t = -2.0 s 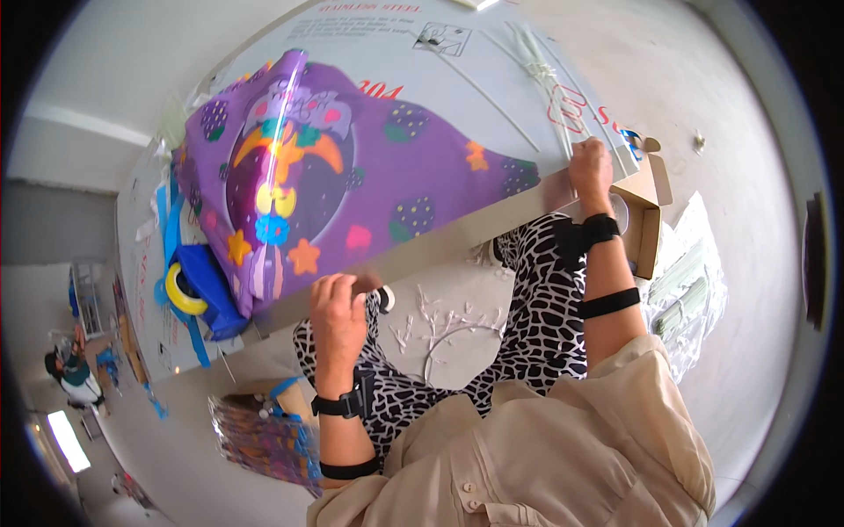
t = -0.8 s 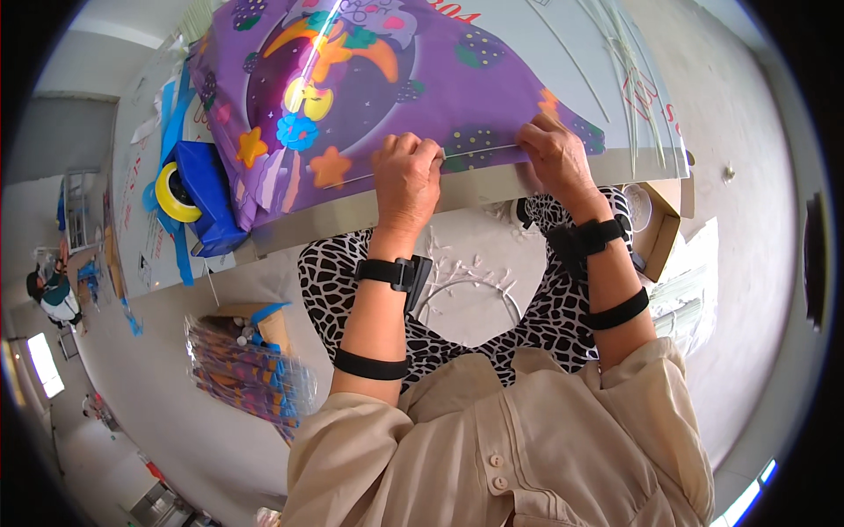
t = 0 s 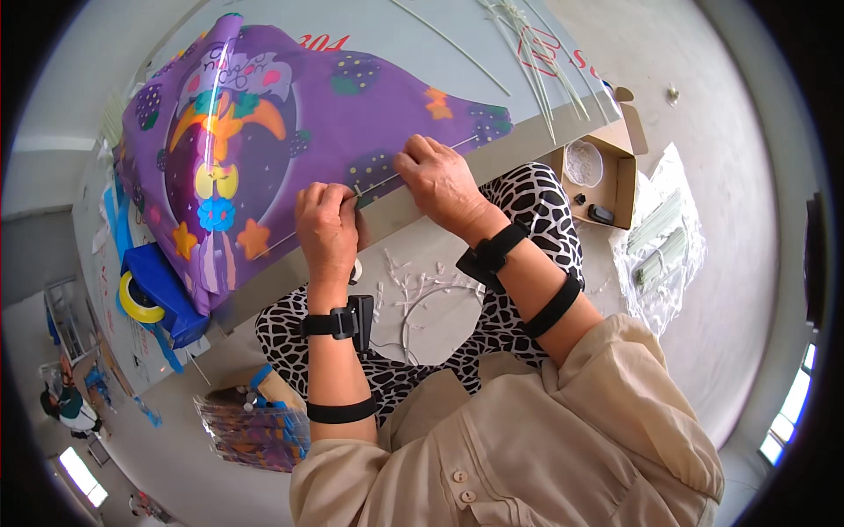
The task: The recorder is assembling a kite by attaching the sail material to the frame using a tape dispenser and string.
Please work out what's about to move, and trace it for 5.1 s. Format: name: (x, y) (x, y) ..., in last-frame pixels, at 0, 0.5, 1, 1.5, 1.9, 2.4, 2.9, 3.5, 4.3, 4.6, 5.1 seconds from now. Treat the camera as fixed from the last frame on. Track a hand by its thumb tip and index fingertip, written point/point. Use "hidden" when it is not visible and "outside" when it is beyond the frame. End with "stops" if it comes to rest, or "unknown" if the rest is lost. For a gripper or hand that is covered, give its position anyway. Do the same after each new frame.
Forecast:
right hand: (411, 176)/(402, 165) (413, 174)/(402, 163) (418, 172)/(408, 162) (420, 171)/(408, 161) (422, 170)/(409, 161) (426, 168)/(417, 161) (424, 162)/(419, 158) (477, 57)/(487, 58) (477, 129)/(473, 123) (405, 170)/(404, 166) (374, 188)/(378, 188)

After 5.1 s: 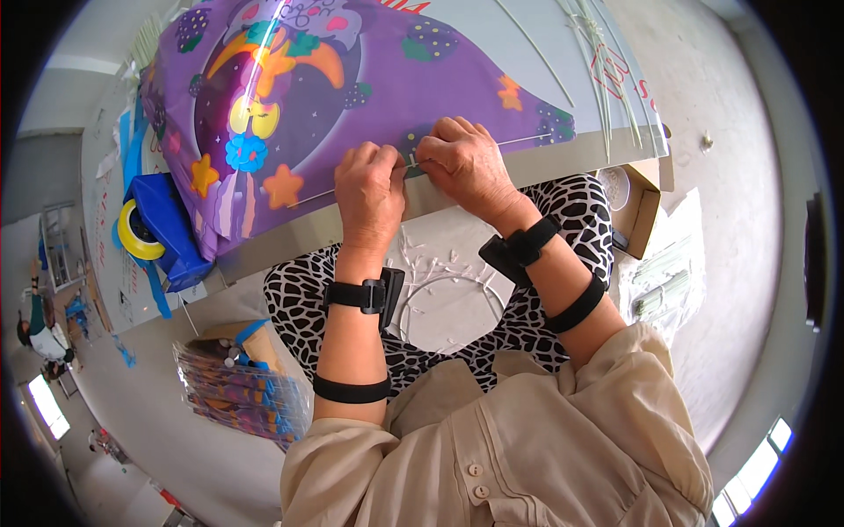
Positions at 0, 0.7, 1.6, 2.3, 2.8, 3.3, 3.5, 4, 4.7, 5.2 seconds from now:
thin white kite rod: (539, 51) (539, 51) (512, 20) (250, 334) (250, 342) (258, 360) (259, 361) (563, 6) hidden hidden
long strip of clear tape: hidden hidden hidden hidden hidden (230, 364) (280, 393) (268, 375) (250, 392) (256, 372)
left hand: (398, 167)/(395, 166) (398, 168)/(395, 167) (401, 172)/(399, 169) (167, 265)/(174, 264) (166, 238)/(163, 250) (274, 393)/(281, 403) (354, 436)/(360, 440) (347, 449)/(352, 453) (328, 479)/(330, 484) (337, 460)/(337, 466)
right hand: (427, 160)/(431, 161) (422, 163)/(425, 160) (553, 69)/(561, 71) (357, 387)/(357, 390) (341, 392)/(344, 394) (321, 393)/(327, 395) (318, 393)/(323, 394) (577, 63)/(577, 62) (181, 280)/(192, 286) (194, 264)/(200, 268)

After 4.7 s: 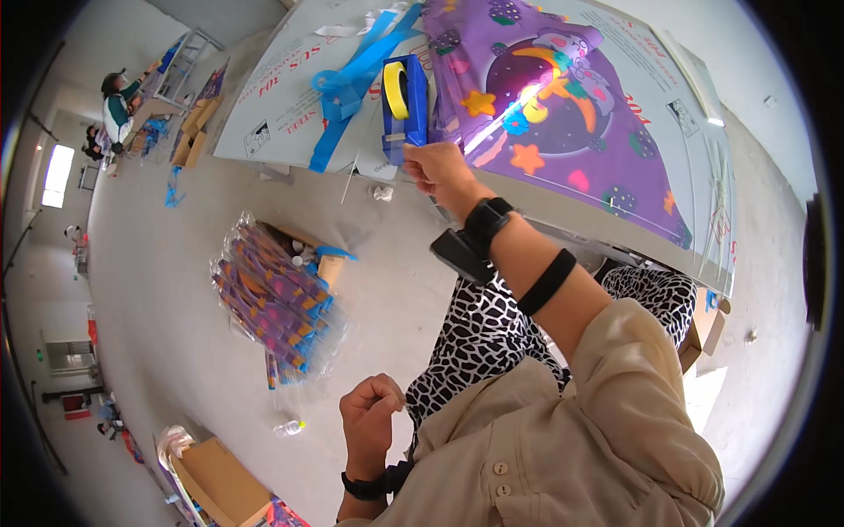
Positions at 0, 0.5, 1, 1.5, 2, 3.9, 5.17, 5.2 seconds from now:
long strip of clear tape: (400, 270) (394, 266) (418, 254) (612, 292) (607, 219) (600, 213) stops
left hand: (397, 399)/(394, 406) (390, 395)/(386, 401) (372, 389)/(368, 390) (483, 290)/(478, 288) (494, 182)/(495, 179) (502, 169)/(501, 170) stops
right hand: (399, 149)/(403, 161) (401, 152)/(403, 159) (465, 135)/(470, 135) (712, 282)/(715, 285) (683, 244)/(681, 246) (674, 244)/(675, 248) stops

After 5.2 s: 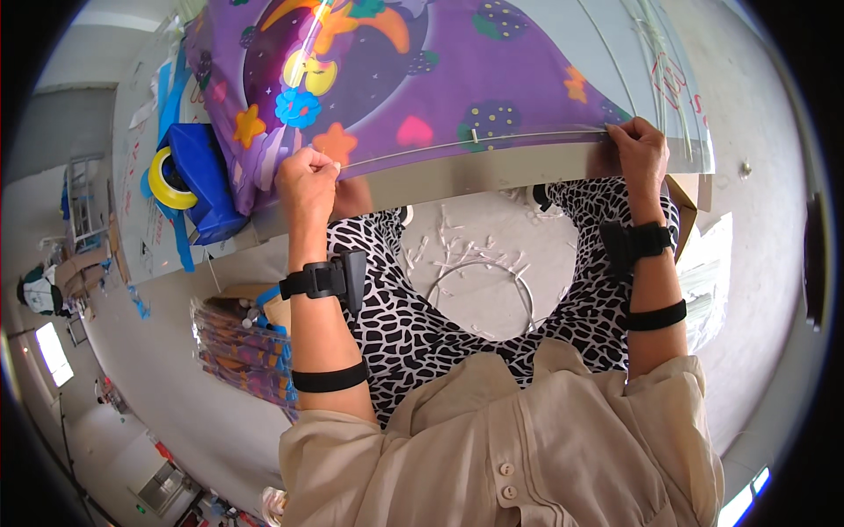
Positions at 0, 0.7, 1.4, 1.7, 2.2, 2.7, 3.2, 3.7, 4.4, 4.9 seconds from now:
long strip of clear tape: (477, 145) (480, 145) (471, 143) (460, 141) hidden hidden hidden hidden hidden hidden
left hand: (336, 163)/(330, 165) (349, 162)/(340, 146) (374, 184)/(323, 157) (186, 242)/(182, 236) (189, 207)/(188, 214) (216, 224)/(218, 230) (214, 228)/(219, 228) (224, 224)/(229, 223) (224, 220)/(230, 219) (249, 235)/(249, 225)
right hand: (612, 126)/(619, 134) (603, 130)/(612, 124) (565, 185)/(605, 115) (531, 181)/(537, 166) (537, 176)/(539, 169) stops

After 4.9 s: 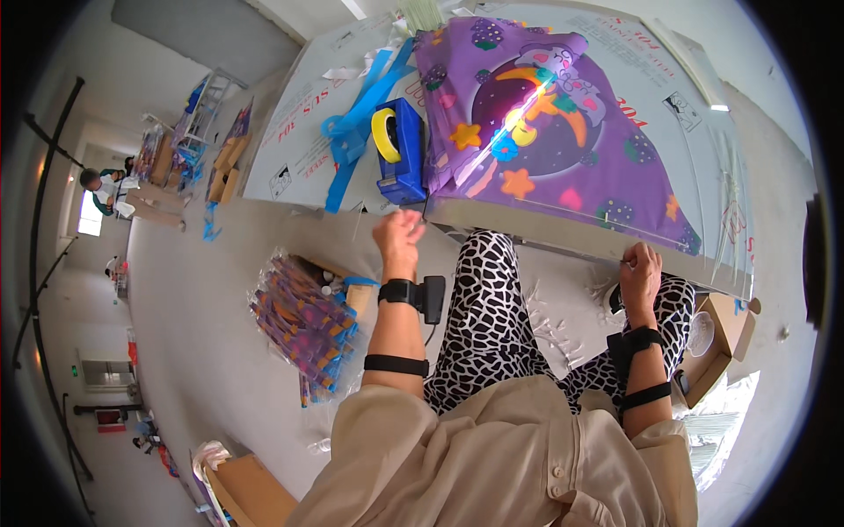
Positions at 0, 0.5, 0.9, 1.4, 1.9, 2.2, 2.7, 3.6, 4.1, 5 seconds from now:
short strip of clear tape: hidden hidden hidden hidden hidden (393, 203) (394, 208) (612, 245) (608, 222) (591, 217)
left hand: (406, 213)/(407, 207) (388, 174)/(367, 158) (405, 161)/(387, 152) (375, 180)/(359, 174) (368, 194)/(352, 190) (378, 205)/(359, 202) (380, 217)/(367, 211) (582, 230)/(583, 220) (594, 211)/(596, 207) (571, 213)/(567, 197)
right hand: (632, 265)/(631, 260) (635, 264)/(637, 260) (639, 271)/(642, 266) (632, 264)/(633, 259) (633, 264)/(634, 259) (633, 264)/(633, 260) (633, 264)/(634, 259) (633, 246)/(624, 246) (618, 226)/(617, 229) (612, 223)/(615, 223)

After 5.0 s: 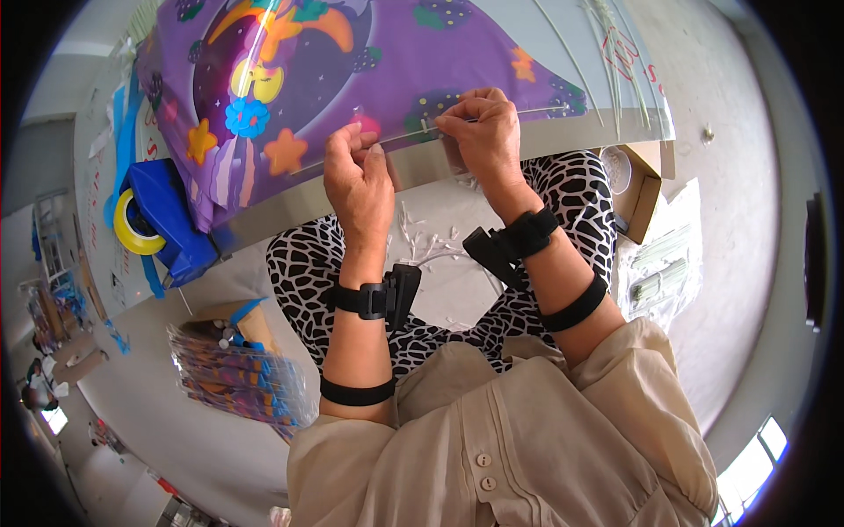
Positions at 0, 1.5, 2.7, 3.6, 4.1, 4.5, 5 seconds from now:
short strip of clear tape: (406, 132) (401, 121) (424, 128) (415, 133) hidden hidden hidden
left hand: (374, 145)/(360, 127) (375, 152)/(364, 130) (393, 140)/(409, 139) (410, 151)/(409, 137) (438, 175)/(414, 129) (437, 189)/(403, 120) (378, 197)/(343, 149)
right hand: (440, 124)/(447, 121) (434, 121)/(460, 113) (446, 111)/(459, 112) (429, 140)/(457, 117) (437, 141)/(453, 112) (440, 171)/(440, 110) (548, 108)/(557, 100)

